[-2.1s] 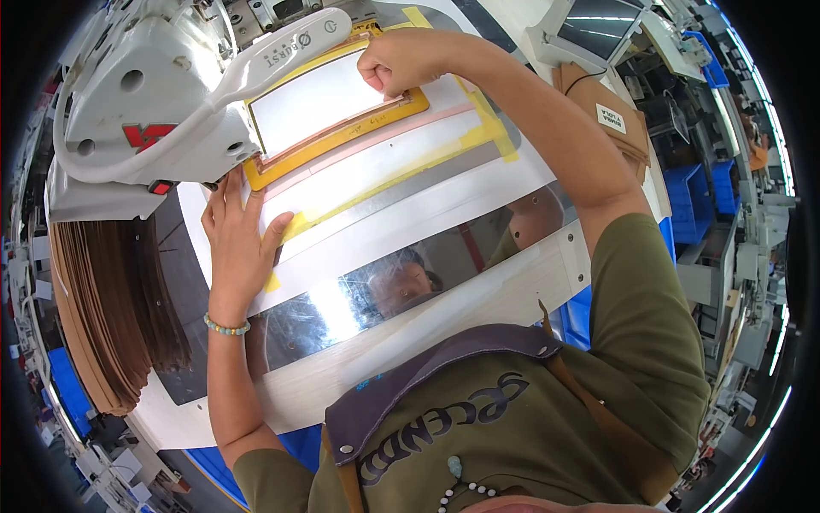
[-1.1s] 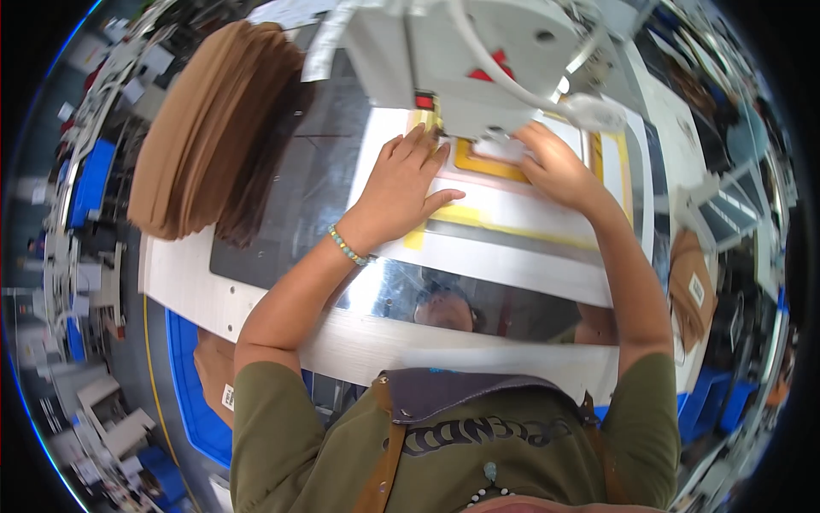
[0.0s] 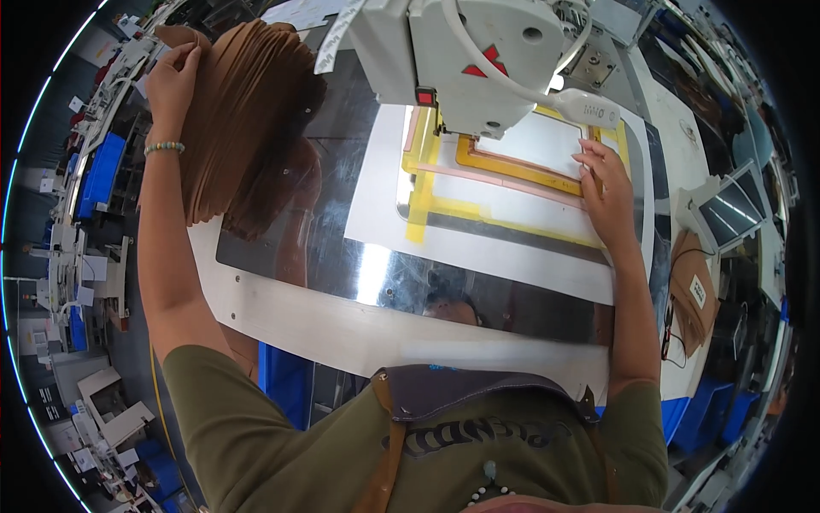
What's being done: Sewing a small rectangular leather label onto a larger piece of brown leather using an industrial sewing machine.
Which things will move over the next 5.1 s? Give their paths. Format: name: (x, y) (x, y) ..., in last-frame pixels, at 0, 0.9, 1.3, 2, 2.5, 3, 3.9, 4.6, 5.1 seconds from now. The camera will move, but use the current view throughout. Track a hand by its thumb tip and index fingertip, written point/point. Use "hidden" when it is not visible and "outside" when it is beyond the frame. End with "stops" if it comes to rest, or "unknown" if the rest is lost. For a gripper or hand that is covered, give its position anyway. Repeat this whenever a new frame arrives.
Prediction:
large brown leather panel: (173, 109) (356, 150) (452, 142) (525, 153) (533, 158) (563, 158) (551, 151) (555, 154) (559, 160)
left hand: (196, 54)/(191, 52) (258, 229)/(267, 213) (322, 159)/(338, 145) (364, 117)/(359, 104) (378, 188)/(393, 151) (419, 182)/(438, 151) (413, 181)/(426, 155) (409, 181)/(419, 160) (396, 166)/(409, 152)
right hand: (586, 170)/(579, 157) (442, 185)/(441, 181) (533, 202)/(532, 197) (597, 221)/(596, 217) (600, 219)/(600, 208) (630, 234)/(630, 229) (609, 240)/(616, 214) (613, 242)/(616, 216) (703, 269)/(707, 267)

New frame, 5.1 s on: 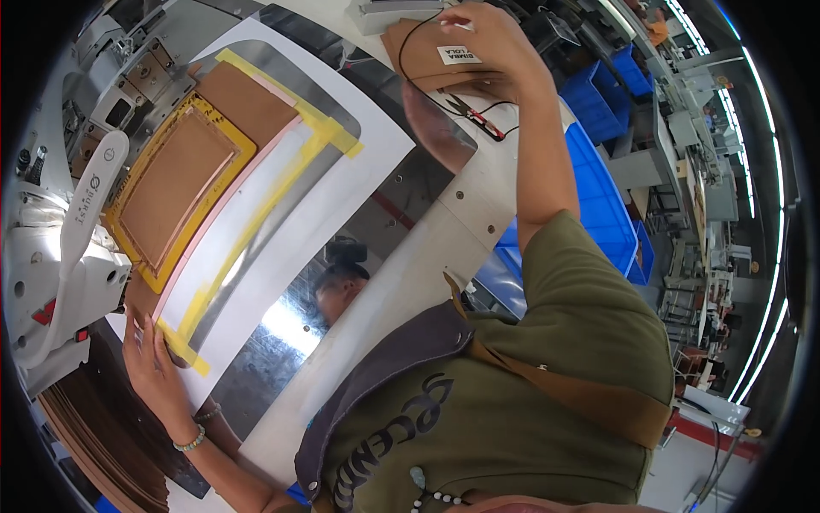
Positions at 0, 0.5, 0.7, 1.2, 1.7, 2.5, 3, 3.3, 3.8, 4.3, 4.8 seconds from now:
large brown leather panel: (195, 173) (185, 189) (181, 198) (192, 178) (185, 172) (185, 172) (185, 172) (185, 172) (185, 172) (185, 172) (224, 231)
small brown leather patch with white label: (448, 51) (443, 9) (223, 101) (158, 206) (172, 184) (175, 181) (175, 174) (172, 174) (187, 196) (201, 240) (213, 237)
left hand: (153, 336)/(146, 315) (149, 344)/(136, 322) (144, 319)/(133, 300) (141, 263)/(137, 237) (130, 269)/(128, 248) (134, 252)/(129, 224) (121, 247)/(115, 223) (120, 262)/(113, 239) (118, 282)/(113, 267) (119, 306)/(124, 306) (149, 320)/(145, 301)
right hand: (438, 35)/(442, 28) outside (255, 72)/(248, 66) (163, 195)/(158, 197) (172, 245)/(157, 262) (171, 240)/(158, 253) (173, 238)/(158, 250) (173, 241)/(159, 251) (163, 224)/(149, 236) (180, 245)/(165, 261) (230, 196)/(211, 199)

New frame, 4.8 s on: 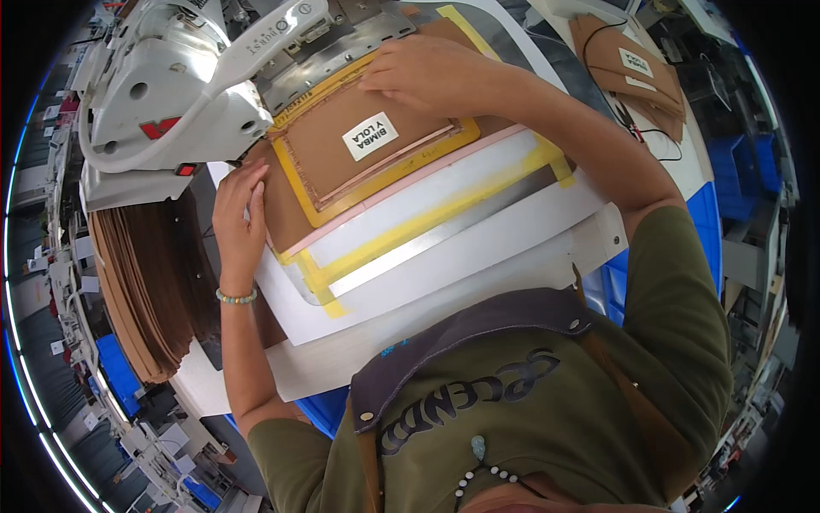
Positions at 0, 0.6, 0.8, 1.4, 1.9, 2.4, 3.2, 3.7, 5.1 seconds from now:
large brown leather panel: (382, 131) (370, 127) (364, 127) (358, 132) (335, 144) (291, 170) (271, 191) (268, 190) (271, 129)
small brown leather patch with white label: (366, 132) (363, 131) (358, 132) (350, 136) (327, 152) (271, 188) (246, 218) (240, 213) (239, 155)
left hand: (260, 184)/(264, 166) (338, 174)/(348, 133) (339, 175)/(346, 133) (361, 168)/(361, 128) (360, 162)/(358, 127) (319, 168)/(321, 136) (279, 190)/(282, 162) (308, 217)/(309, 176) (283, 163)/(284, 130)
right hand: (396, 103)/(373, 100) (425, 94)/(408, 72) (423, 96)/(407, 74) (414, 106)/(407, 83) (384, 118)/(383, 101) (337, 145)/(337, 129) (343, 191)/(324, 176) (348, 213)/(339, 200) (341, 166)/(321, 143)

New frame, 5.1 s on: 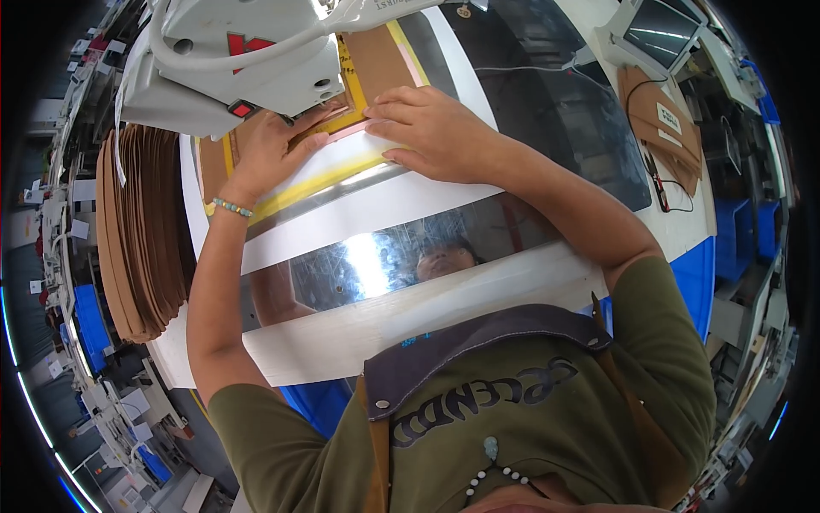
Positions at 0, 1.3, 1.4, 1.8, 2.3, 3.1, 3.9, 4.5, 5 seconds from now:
large brown leather panel: (327, 103) (262, 144) (259, 146) (386, 96) (383, 74) (222, 239) (280, 407) (247, 400) hidden
small brown leather patch with white label: (301, 115) hidden hidden (373, 104) (371, 78) (227, 248) (276, 414) hidden hidden
translucent white paper strip: hidden (449, 319) (434, 322) (584, 59) (412, 144) (376, 157) (417, 159) (417, 159) (423, 123)
right hand: (387, 156)/(372, 129) (462, 323)/(451, 305) (464, 317)/(457, 300) (588, 59)/(579, 33) (426, 132)/(407, 112) (356, 139)/(349, 133) (555, 194)/(527, 166) (524, 269)/(520, 250) (555, 184)/(546, 167)

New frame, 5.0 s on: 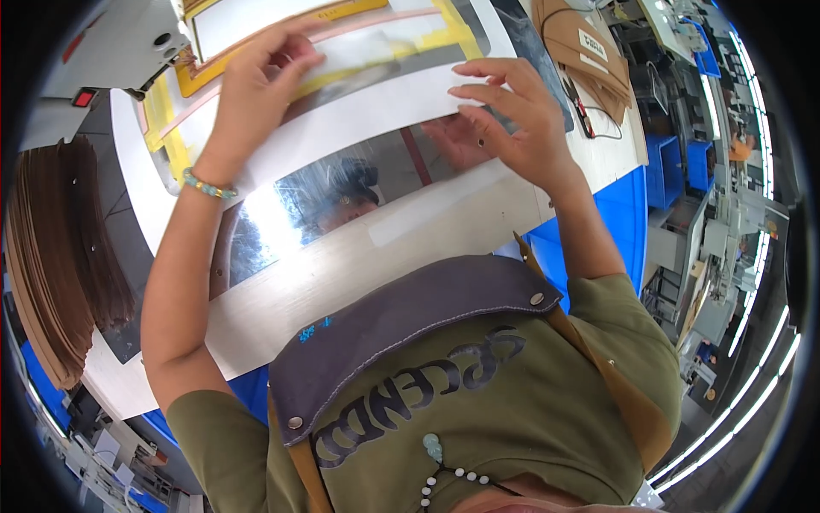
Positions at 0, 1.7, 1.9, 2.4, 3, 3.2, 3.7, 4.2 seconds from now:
translucent white paper strip: (314, 64) (296, 73) (290, 68) (315, 70) (332, 78) (311, 71) (297, 71) (297, 71)
small folded white paper scrap: hidden hidden hidden (294, 35) outside (296, 13) (241, 35) (250, 24)
left hand: (313, 61)/(318, 26) (249, 135)/(259, 85) (256, 100)/(257, 47) (279, 59)/(278, 52) (306, 121)/(307, 65) (270, 118)/(260, 82) (215, 131)/(183, 99) (219, 123)/(194, 85)
right hand: (468, 112)/(457, 93) (329, 63)/(337, 51) (320, 48)/(322, 38) (290, 45)/(291, 42) outside (303, 8)/(292, 19) (241, 38)/(234, 53) (250, 31)/(245, 40)

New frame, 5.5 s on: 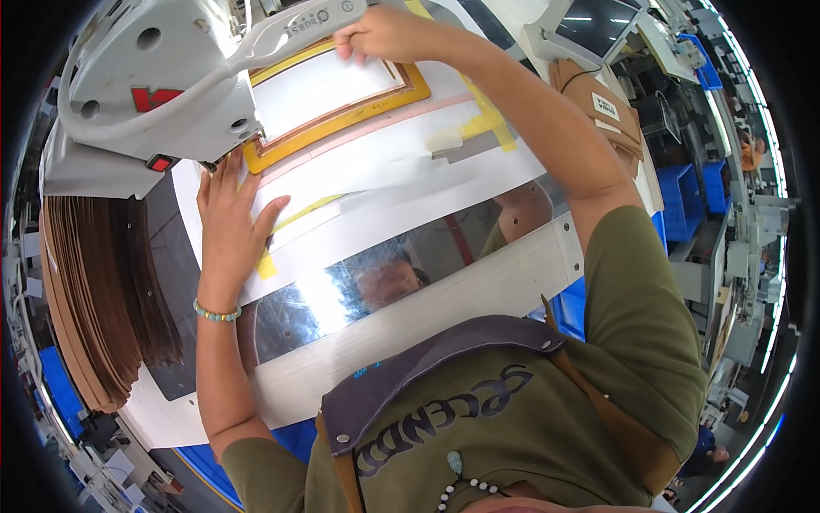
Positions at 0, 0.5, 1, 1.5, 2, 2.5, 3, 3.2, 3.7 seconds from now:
small folded white paper scrap: (355, 56) (294, 123) hidden hidden hidden hidden hidden hidden hidden
large brown leather panel: hidden (58, 335) (60, 342) (41, 306) (167, 253) (171, 254) (288, 117) (322, 97) (337, 102)
left hand: (278, 200)/(255, 164) (270, 197)/(248, 171) (52, 281)/(53, 281) (50, 262)/(48, 259) (204, 288)/(198, 280) (169, 367)/(162, 352) (188, 235)/(193, 201) (218, 204)/(226, 175) (214, 231)/(220, 203)
right hand: (351, 57)/(345, 62) (312, 110)/(290, 106) (428, 56)/(408, 54) (424, 67)/(407, 67) (286, 220)/(265, 208) (266, 208)/(261, 207) (431, 120)/(425, 117) (474, 98)/(469, 93) (499, 103)/(484, 87)

